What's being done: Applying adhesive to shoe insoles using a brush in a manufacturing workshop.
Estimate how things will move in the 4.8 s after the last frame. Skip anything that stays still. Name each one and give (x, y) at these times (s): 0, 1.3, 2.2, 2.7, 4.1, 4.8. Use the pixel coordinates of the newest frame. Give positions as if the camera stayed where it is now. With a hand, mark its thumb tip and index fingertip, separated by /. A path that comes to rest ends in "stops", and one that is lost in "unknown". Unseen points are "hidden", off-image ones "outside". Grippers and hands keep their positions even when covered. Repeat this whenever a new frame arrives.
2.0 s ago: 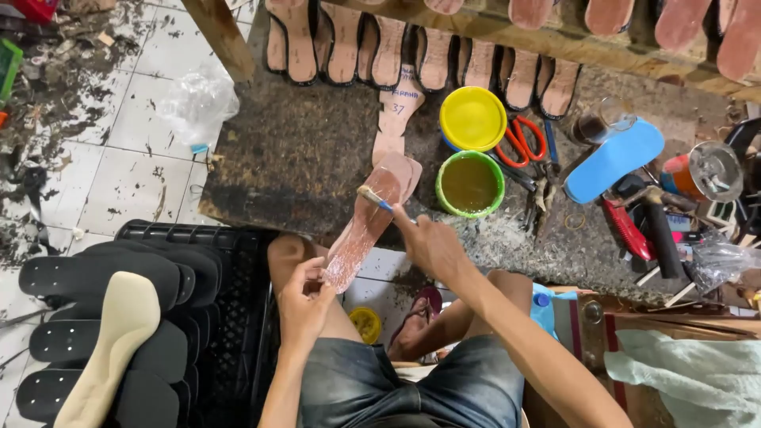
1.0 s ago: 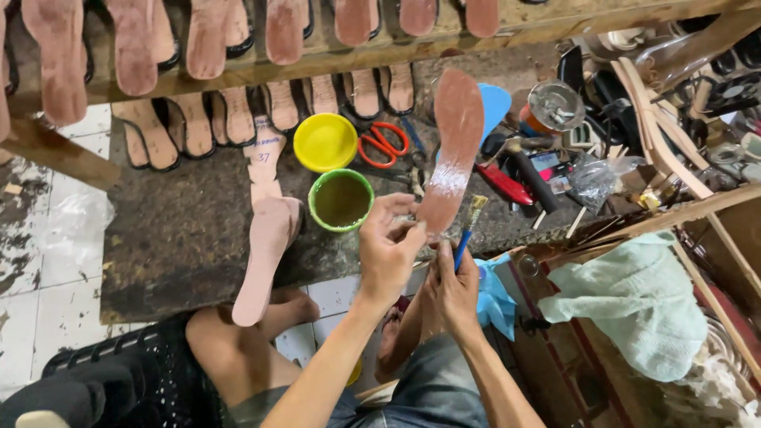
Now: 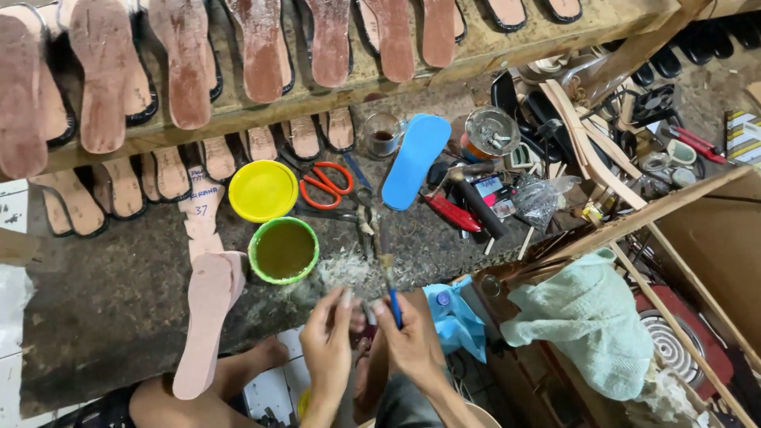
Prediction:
blue-handled glue brush: (391, 291) (295, 367) (335, 316) (287, 273) (233, 308) (195, 288)
pink insole: (204, 323) (204, 323) (204, 323) (185, 327) (192, 327) (186, 332)
left hand: (346, 300)/(344, 287) (259, 421)/(256, 400) (214, 377)/(203, 364) (198, 384)/(176, 374) (192, 394)/(164, 377) (190, 395)/(162, 376)
right hand: (377, 304)/(379, 317) (269, 397)/(282, 393) (312, 300)/(304, 298) (269, 275)/(269, 269) (213, 313)/(221, 307) (191, 295)/(182, 296)

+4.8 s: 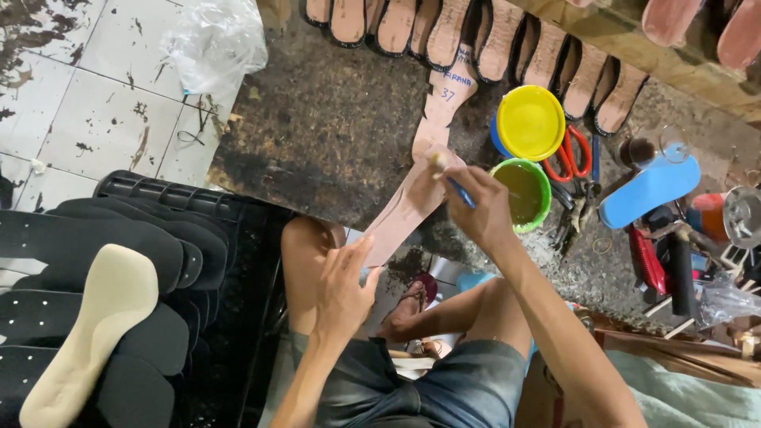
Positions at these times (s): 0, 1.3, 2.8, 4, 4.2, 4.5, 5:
blue-handled glue brush: (454, 182) (464, 177) (445, 251) (569, 220) (561, 219) (571, 249) (461, 243)
left hand: (379, 268)/(375, 238) (368, 283)/(358, 250) (369, 285)/(353, 246) (375, 274)/(367, 243) stops
right hand: (441, 183)/(438, 180) (447, 178)/(450, 177) (436, 244)/(436, 234) (548, 211)/(551, 206) (543, 208)/(545, 205) (556, 241)/(558, 241) (440, 239)/(442, 234)

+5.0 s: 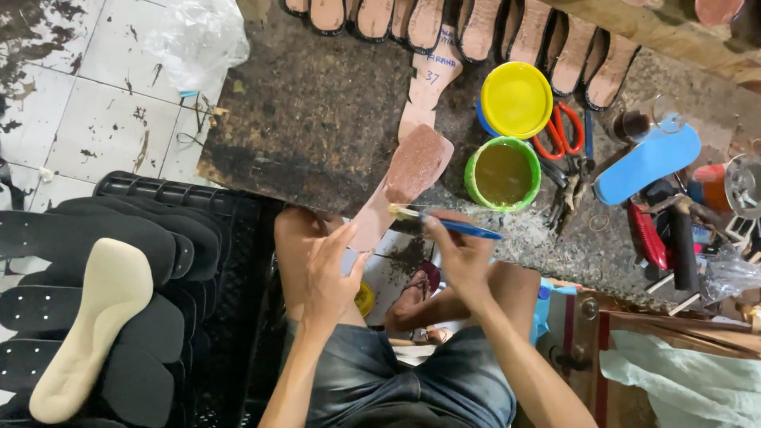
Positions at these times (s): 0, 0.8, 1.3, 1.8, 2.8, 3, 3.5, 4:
blue-handled glue brush: (445, 222) (375, 275) (403, 259) (376, 251) (388, 274) (391, 280) (403, 303) (487, 276)
pink insole: (398, 188) (398, 192) (397, 190) (397, 188) (397, 191) (394, 191) (399, 198) (413, 209)
left hand: (366, 254)/(357, 225) (401, 184)/(404, 135) (400, 189)/(394, 132) (400, 188)/(393, 132) (399, 184)/(392, 132) (399, 186)/(390, 132) (408, 197)/(394, 144) (379, 249)/(349, 229)
right hand: (423, 219)/(426, 214) (363, 273)/(356, 266) (396, 256)/(392, 247) (368, 257)/(366, 246) (387, 281)/(374, 271) (394, 290)/(379, 273) (396, 304)/(390, 295) (475, 268)/(477, 261)

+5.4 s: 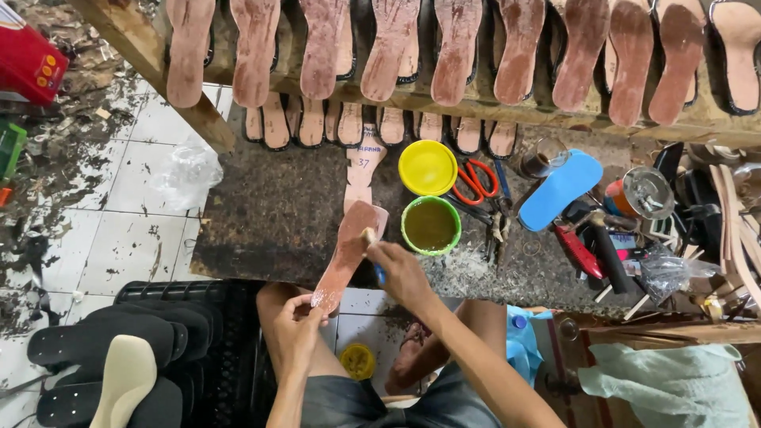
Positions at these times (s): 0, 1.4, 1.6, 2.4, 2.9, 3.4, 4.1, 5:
blue-handled glue brush: (375, 256) (633, 321) (628, 320) (492, 256) (485, 257) (405, 261) (358, 225) (363, 234)
pink insole: (347, 256) outside outside (743, 121) hidden hidden hidden hidden
pink insole: hidden (419, 257) (419, 257) (372, 251) (350, 258) (343, 256) (333, 258) (336, 256)
left hand: (320, 309)/(319, 299) outside outside (369, 293)/(353, 274) (344, 306)/(332, 281) (334, 312)/(319, 277) (329, 307)/(315, 282) (328, 308)/(311, 280)
right hand: (382, 258)/(369, 252) (627, 313)/(622, 298) (623, 312)/(616, 298) (480, 253)/(484, 249) (476, 251)/(474, 253) (389, 256)/(391, 254) (352, 227)/(348, 223) (357, 243)/(355, 240)

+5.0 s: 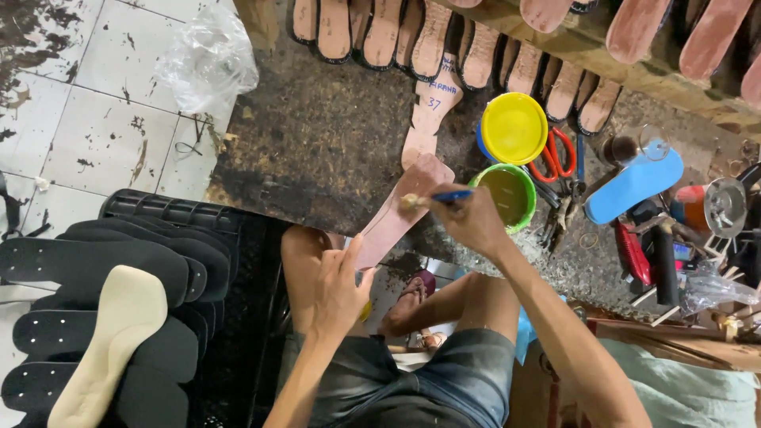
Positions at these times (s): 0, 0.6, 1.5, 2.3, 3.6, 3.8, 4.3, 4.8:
blue-handled glue brush: (438, 197) (446, 228) (447, 208) (425, 213) (399, 278) (392, 289) (388, 322) (378, 291)
left hand: (370, 269)/(360, 237) (375, 265)/(361, 231) (372, 266)/(357, 233) (358, 250)/(341, 219) (411, 205)/(410, 142) stops
right hand: (427, 206)/(426, 202) (434, 226)/(431, 217) (437, 207)/(438, 207) (414, 214)/(410, 210) (394, 286)/(386, 267) (388, 293)/(386, 282) (375, 322)/(371, 314) (363, 294)/(361, 287)

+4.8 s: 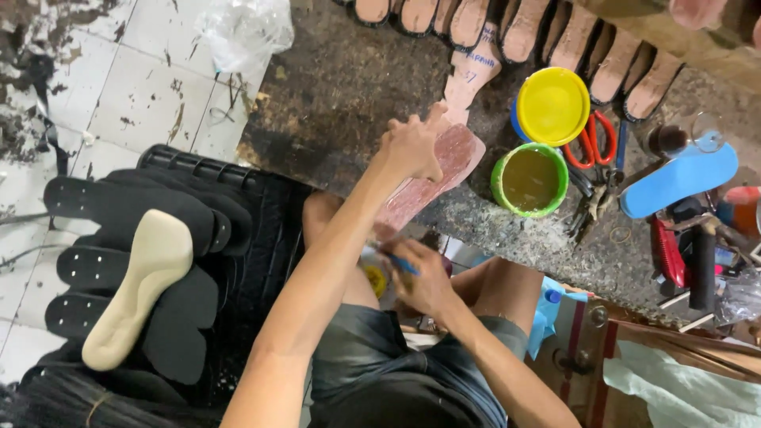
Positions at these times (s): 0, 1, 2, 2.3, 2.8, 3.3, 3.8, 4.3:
blue-handled glue brush: (394, 258) (472, 217) (451, 222) (528, 239) outside outside outside (696, 305)
pink insole: (426, 181) (425, 186) (416, 194) (423, 200) (708, 233) outside outside outside
left hand: (433, 179)/(440, 116) (407, 171)/(394, 127) (386, 245)/(367, 210) (390, 256)/(389, 223) (692, 316)/(706, 287) outside outside (603, 334)/(568, 301)
right hand: (378, 259)/(377, 252) (462, 212)/(463, 199) (438, 219)/(436, 214) (518, 235)/(520, 221) outside outside outside (680, 317)/(686, 288)

